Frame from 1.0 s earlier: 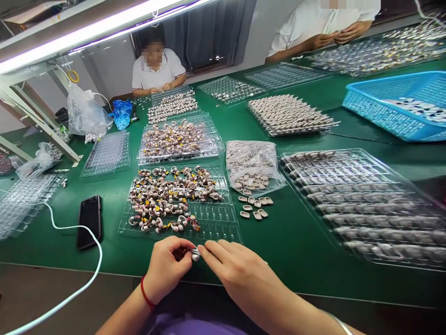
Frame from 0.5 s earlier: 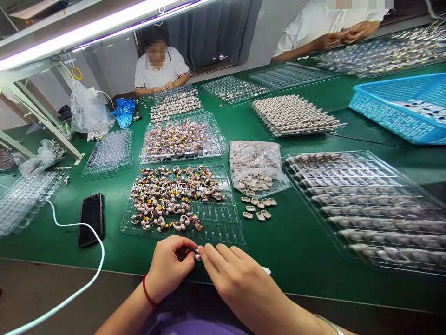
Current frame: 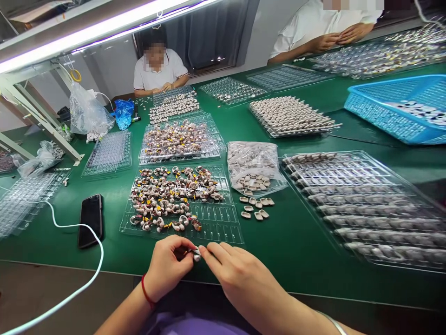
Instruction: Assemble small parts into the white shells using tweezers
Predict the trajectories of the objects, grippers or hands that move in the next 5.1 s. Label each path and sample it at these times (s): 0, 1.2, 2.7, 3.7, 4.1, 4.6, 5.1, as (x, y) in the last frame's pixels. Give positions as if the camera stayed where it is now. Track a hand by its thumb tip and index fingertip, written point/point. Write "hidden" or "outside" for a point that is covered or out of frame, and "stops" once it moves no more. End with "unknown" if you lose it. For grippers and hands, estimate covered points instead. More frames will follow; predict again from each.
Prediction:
white earbud shell: (197, 255) (196, 254) (209, 274) (210, 278) (211, 281) (192, 256) (192, 255)
metal tweezers with white tips: hidden (265, 275) (235, 283) (245, 291) (243, 292) (220, 257) (215, 263)
left hand: (193, 255)/(197, 253) (190, 253)/(197, 251) (204, 263)/(200, 262) (212, 278)/(197, 264) (213, 279)/(198, 257) (198, 255)/(193, 253) (197, 258)/(191, 252)
right hand: (217, 257)/(202, 254) (216, 264)/(203, 256) (221, 268)/(210, 280) (216, 275)/(211, 282) (215, 277)/(202, 276) (216, 262)/(204, 251) (217, 266)/(202, 253)

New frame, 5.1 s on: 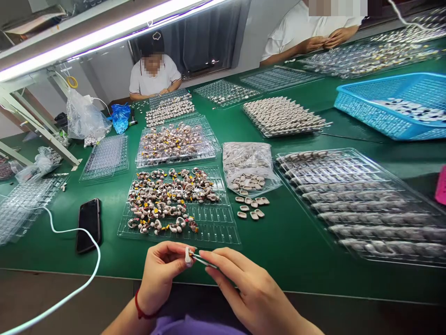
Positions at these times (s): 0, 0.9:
metal tweezers with white tips: (211, 264) (204, 258)

